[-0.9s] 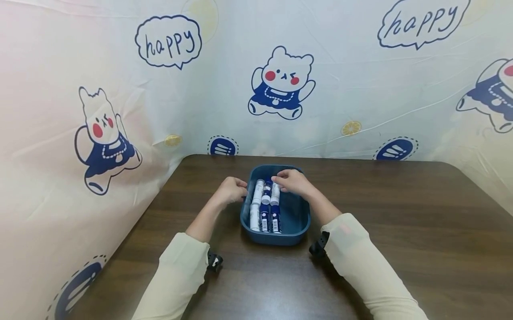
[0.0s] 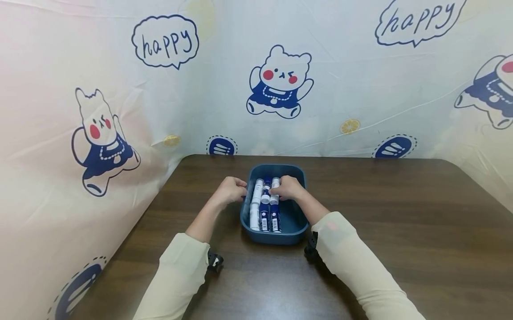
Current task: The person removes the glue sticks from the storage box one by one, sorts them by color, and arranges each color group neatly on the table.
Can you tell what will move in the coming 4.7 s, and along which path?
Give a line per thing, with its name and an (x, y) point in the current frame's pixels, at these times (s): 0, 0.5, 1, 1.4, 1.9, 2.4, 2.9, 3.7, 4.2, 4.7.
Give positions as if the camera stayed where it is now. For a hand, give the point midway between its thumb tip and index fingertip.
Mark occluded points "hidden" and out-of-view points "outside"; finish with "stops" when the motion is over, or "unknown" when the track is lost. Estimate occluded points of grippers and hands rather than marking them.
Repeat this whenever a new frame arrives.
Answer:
white glue stick: (275, 190) (275, 190) (275, 190) (273, 187) (271, 182) (272, 175) (277, 169) (306, 167) (317, 174) (322, 181)
right hand: (266, 190) (266, 191) (268, 188) (267, 184) (265, 178) (266, 172) (271, 166) (301, 165) (312, 171) (318, 178)

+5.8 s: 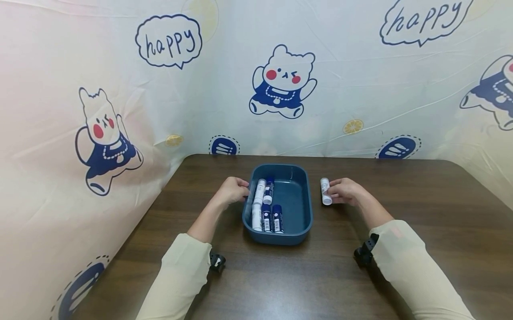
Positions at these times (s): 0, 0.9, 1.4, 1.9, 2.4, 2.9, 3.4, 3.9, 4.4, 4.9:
right hand: (321, 189) (318, 193) (318, 193) (318, 194) (320, 192) (321, 185) (312, 178) (299, 179) (286, 187) (275, 198)

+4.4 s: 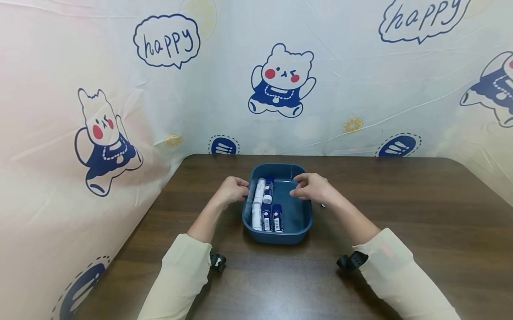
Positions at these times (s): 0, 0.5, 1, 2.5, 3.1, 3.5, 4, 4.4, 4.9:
blue glue stick: (277, 218) (277, 218) (277, 218) (277, 217) (278, 217) (277, 216) (276, 214) (275, 213) (272, 209)
right hand: (286, 186) (275, 197) (271, 202) (268, 215) (268, 213) (268, 210) (267, 209) (267, 207) (264, 202)

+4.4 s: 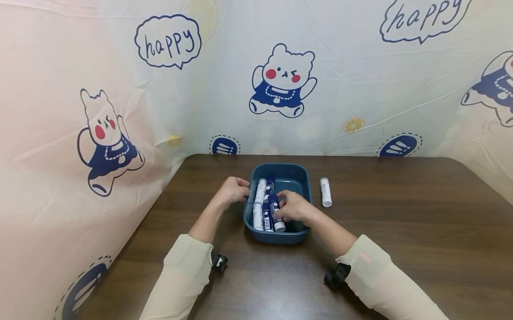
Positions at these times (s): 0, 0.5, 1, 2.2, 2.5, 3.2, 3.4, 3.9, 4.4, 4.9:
blue glue stick: (277, 213) (273, 209) (273, 200) (302, 180) (315, 177) (330, 179) (334, 182) (337, 198) (338, 216) (337, 224)
right hand: (268, 206) (265, 202) (267, 195) (298, 175) (310, 172) (327, 174) (330, 177) (333, 192) (332, 209) (329, 219)

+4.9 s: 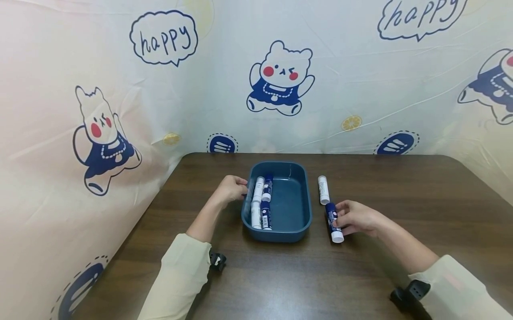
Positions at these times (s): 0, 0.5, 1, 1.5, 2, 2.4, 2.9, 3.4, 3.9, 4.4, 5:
right hand: (327, 216) (324, 220) (323, 222) (323, 222) (323, 216) (322, 202) (309, 186) (286, 179) (270, 177) (264, 178) (263, 181)

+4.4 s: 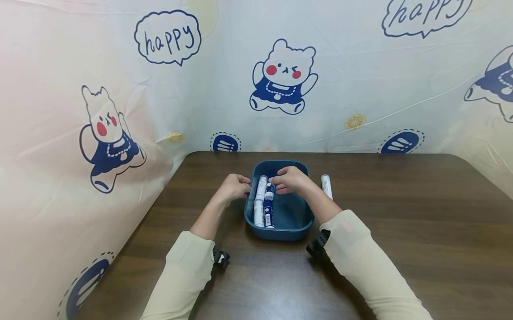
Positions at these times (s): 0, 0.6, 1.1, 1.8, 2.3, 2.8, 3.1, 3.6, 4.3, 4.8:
blue glue stick: (270, 187) (270, 187) (270, 187) (270, 186) (271, 187) (270, 186) (268, 185) (267, 181) (268, 174) (274, 173)
right hand: (267, 176) (265, 180) (264, 185) (262, 191) (263, 190) (262, 189) (262, 185) (261, 180) (263, 176) (270, 174)

